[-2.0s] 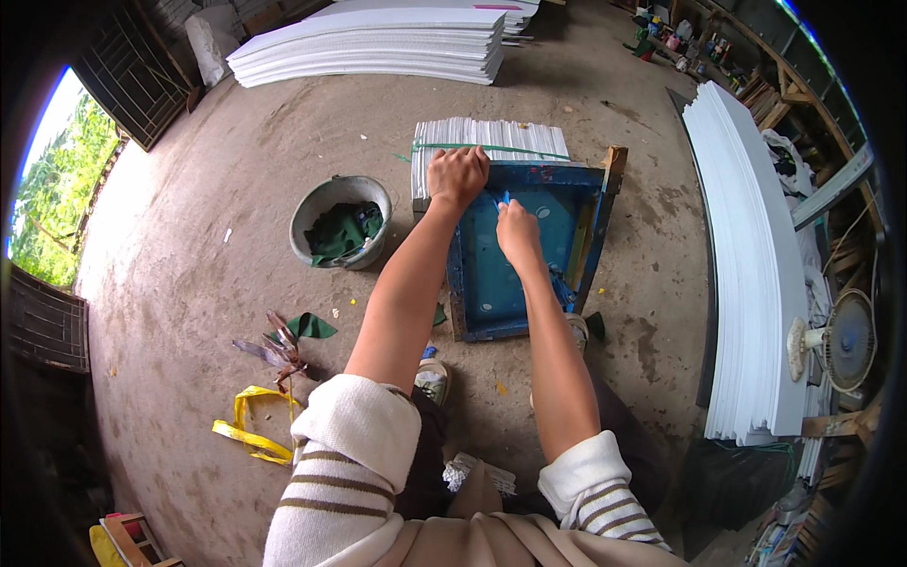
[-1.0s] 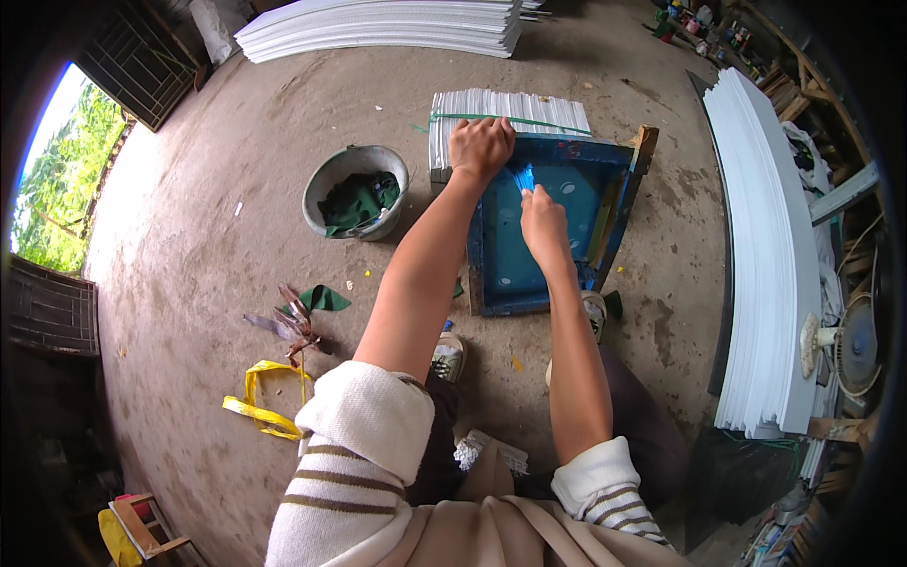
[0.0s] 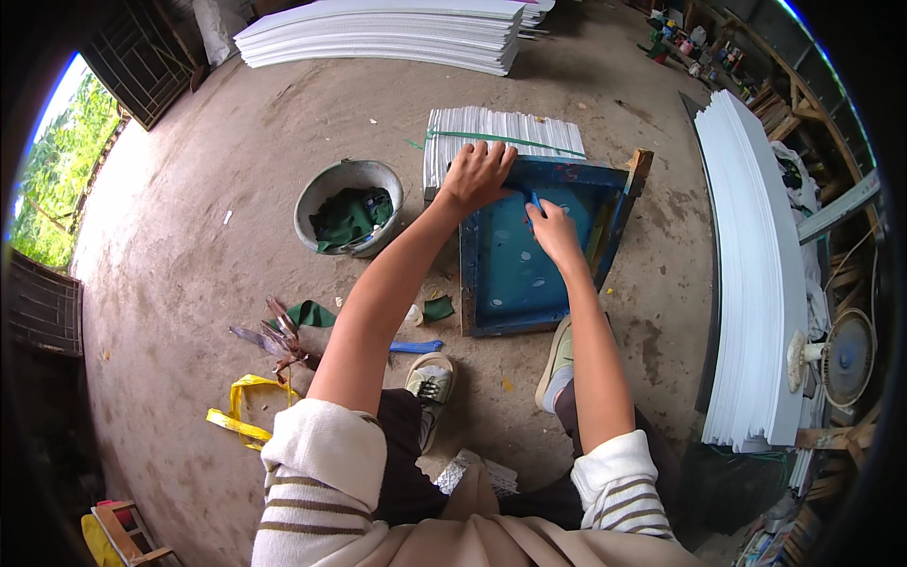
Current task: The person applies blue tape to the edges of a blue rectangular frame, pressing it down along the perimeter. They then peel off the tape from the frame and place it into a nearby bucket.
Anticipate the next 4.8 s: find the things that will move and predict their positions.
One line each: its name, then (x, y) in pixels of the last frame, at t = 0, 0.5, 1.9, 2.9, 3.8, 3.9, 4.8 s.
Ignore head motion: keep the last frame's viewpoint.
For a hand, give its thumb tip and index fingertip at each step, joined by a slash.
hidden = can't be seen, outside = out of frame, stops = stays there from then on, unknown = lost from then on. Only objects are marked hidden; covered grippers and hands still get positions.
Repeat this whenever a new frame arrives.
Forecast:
blue wooden screen-printing frame: (539, 244) (532, 247) (542, 260) (539, 249) (533, 255) (534, 256) (549, 263)
long strip of blue tape: (537, 204) (545, 241) (523, 254) (526, 249) (515, 252) (516, 252) (533, 212)
left hand: (506, 194)/(509, 150) (505, 195)/(508, 155) (506, 165)/(495, 172) (505, 158)/(490, 159) (507, 161)/(490, 161) (507, 163)/(491, 162) (527, 164)/(504, 169)
right hand: (527, 202)/(531, 215) (514, 169)/(504, 196) (516, 210)/(513, 226) (518, 186)/(511, 190) (506, 186)/(500, 196) (506, 190)/(500, 201) (525, 218)/(525, 227)

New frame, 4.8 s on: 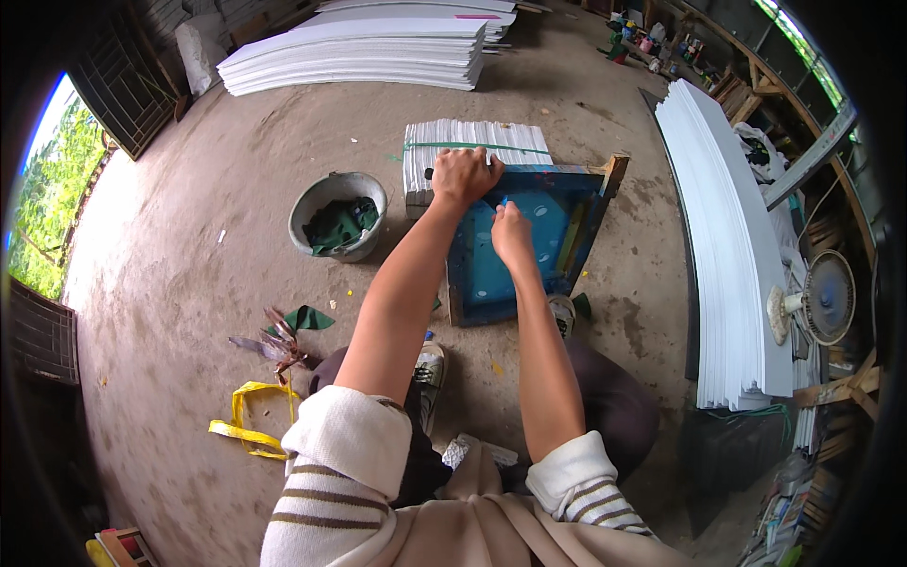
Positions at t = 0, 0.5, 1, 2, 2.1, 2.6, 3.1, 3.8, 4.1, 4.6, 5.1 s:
blue wooden screen-printing frame: (523, 242) (521, 241) (514, 235) (513, 231) (515, 231) (514, 241) (504, 228) (499, 221) (506, 216) (507, 213) (498, 219)
long strip of blue tape: (506, 204) (497, 208) (494, 209) (480, 190) (484, 193) (507, 214) (522, 210) (522, 210) (522, 210) (470, 258) (458, 275)
left hand: (494, 158)/(476, 166) (497, 157)/(478, 164) (485, 157)/(472, 161) (447, 139)/(445, 148) (448, 140)/(446, 149) (462, 162)/(448, 158) (463, 261)/(445, 239) (459, 236)/(440, 210) (541, 223)/(549, 208) (536, 283)/(522, 277) (521, 313)/(508, 303)
right hand: (497, 204)/(498, 214) (494, 216)/(496, 224) (492, 213)/(497, 212) (479, 188)/(476, 207) (480, 192)/(477, 209) (503, 230)/(513, 230) (559, 263)/(565, 258) (547, 252)/(541, 249) (567, 251)/(566, 251) (542, 248)/(552, 254) (541, 251)/(552, 257)

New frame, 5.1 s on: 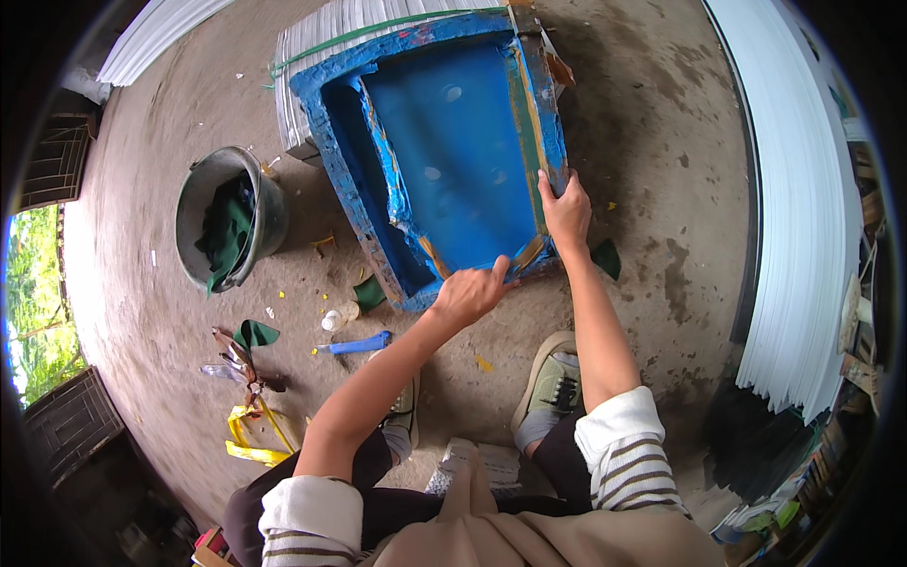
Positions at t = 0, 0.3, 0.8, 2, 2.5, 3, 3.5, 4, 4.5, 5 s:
long strip of blue tape: (411, 231) (404, 237) (408, 227) (401, 239) (403, 238) (408, 218) (432, 192) (427, 197) (414, 235) (336, 233)
left hand: (512, 280)/(492, 266) (499, 285)/(484, 262) (527, 242)/(525, 220) (533, 263)/(531, 250) (521, 270)/(531, 255) (527, 256)/(518, 238) (529, 254)/(530, 231) (525, 267)/(526, 258) (540, 274)/(522, 268) (472, 284)/(460, 279)
right hand: (538, 173)/(558, 178) (538, 173)/(560, 176) (553, 178)/(570, 167) (541, 199)/(567, 196) (540, 199)/(567, 194) (546, 200)/(569, 188) (573, 205)/(596, 187) (531, 190)/(563, 171) (537, 180)/(566, 180) (539, 177)/(566, 180)

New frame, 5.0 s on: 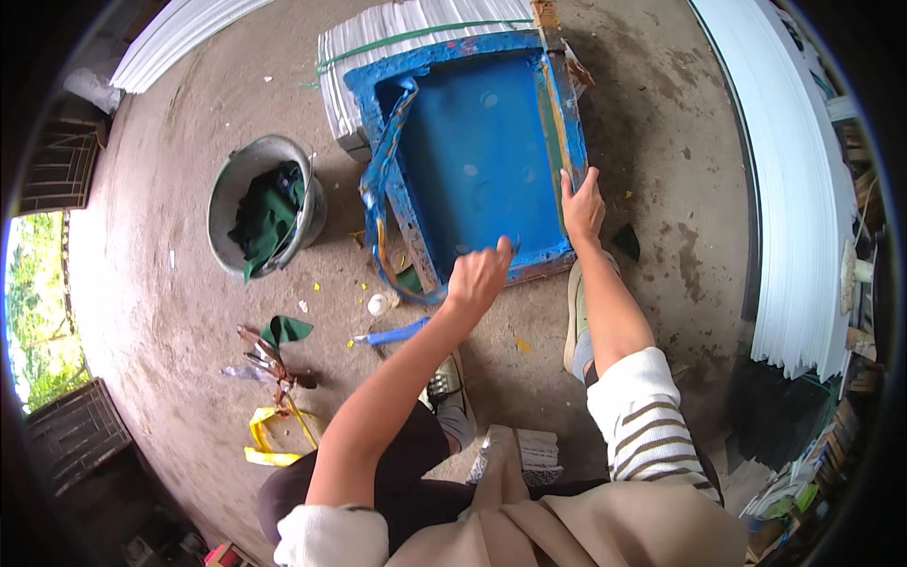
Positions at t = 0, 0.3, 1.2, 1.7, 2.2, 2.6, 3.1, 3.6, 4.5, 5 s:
blue wooden screen-printing frame: (473, 162) (479, 162) (489, 229) (479, 173) (482, 163) (482, 161) (476, 161) (474, 156) (468, 145) (466, 144)
long strip of blue tape: (374, 227) (401, 208) (455, 264) (448, 211) (449, 206) (452, 213) (465, 215) (440, 197) (433, 175) (429, 174)
left hand: (508, 270)/(497, 266) (529, 261)/(514, 255) (466, 260)/(455, 234) (392, 202)/(384, 184) (368, 91)/(343, 83) (365, 85)/(347, 85) (371, 91)/(353, 69) (410, 93)/(418, 55) (419, 91)/(425, 58) (409, 84)/(421, 55)
right hand: (562, 172)/(585, 174) (561, 174)/(590, 167) (586, 180)/(588, 180) (500, 171)/(508, 171) (412, 89)/(431, 83) (404, 66)/(419, 82) (418, 83)/(416, 85) (440, 81)/(432, 46) (443, 69)/(438, 59) (441, 72)/(437, 59)

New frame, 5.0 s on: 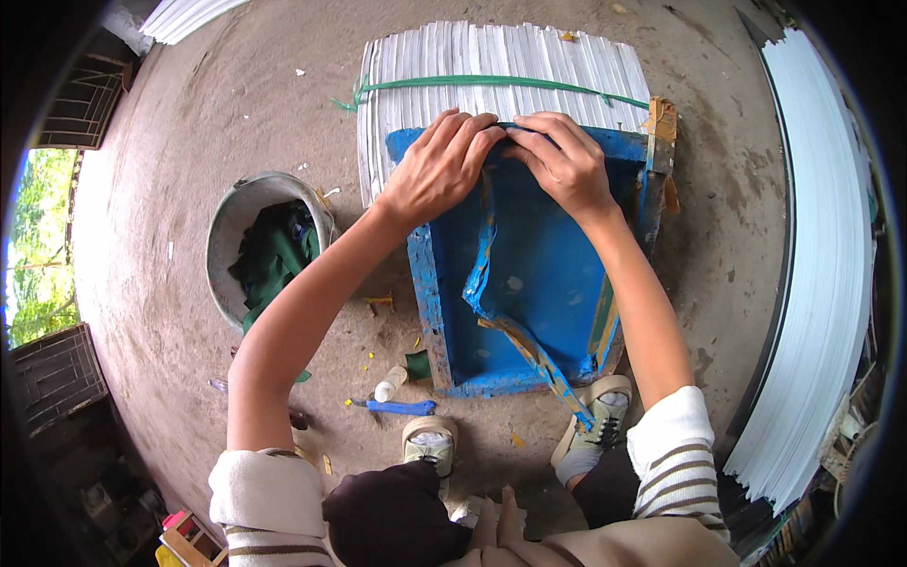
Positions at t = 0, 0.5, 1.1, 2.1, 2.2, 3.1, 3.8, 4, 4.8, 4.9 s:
long strip of blue tape: (476, 303) (480, 300) (477, 295) (477, 292) (478, 292) (479, 288) (485, 281) stops
left hand: (473, 155)/(499, 127) (491, 155)/(501, 120) (482, 158)/(499, 116) (492, 150)/(497, 125) (491, 150)/(497, 124) (510, 151)/(515, 119) (516, 142)/(509, 125) (513, 143)/(510, 125) stops
right hand: (516, 151)/(517, 136) (519, 152)/(520, 136) (515, 144)/(520, 119) (528, 155)/(534, 123) (527, 154)/(533, 123) (537, 146)/(543, 121) (538, 140)/(546, 145) (540, 136)/(545, 140) (543, 144)/(558, 140) (544, 142)/(558, 143)

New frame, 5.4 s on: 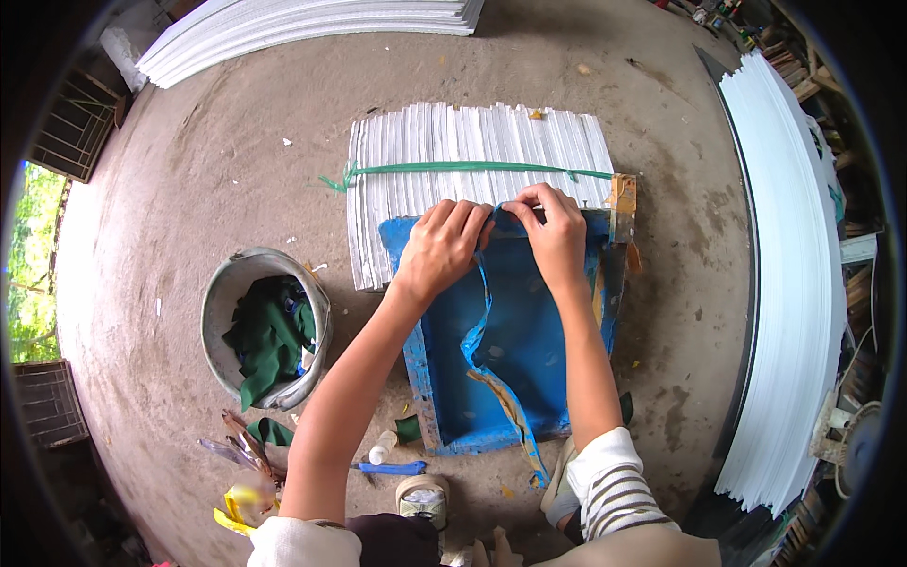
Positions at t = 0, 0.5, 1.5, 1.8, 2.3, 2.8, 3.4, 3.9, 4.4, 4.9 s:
long strip of blue tape: (469, 353) (471, 353) (464, 371) (467, 365) (466, 372) (457, 379) (465, 369) (466, 368) (467, 370) (458, 379)
left hand: (488, 225)/(485, 213) (483, 224)/(489, 211) (420, 216)/(403, 195) (411, 211)/(413, 214) (413, 210)/(413, 214) (412, 211)/(414, 218) stops
right hand: (513, 205)/(525, 201) (533, 240)/(544, 209) (491, 213)/(528, 208) (483, 210)/(510, 238) (490, 209)/(509, 211) (472, 244)/(493, 261) (489, 217)/(509, 222) (476, 227)/(512, 237) (487, 222)/(499, 227) (468, 234)/(480, 231)

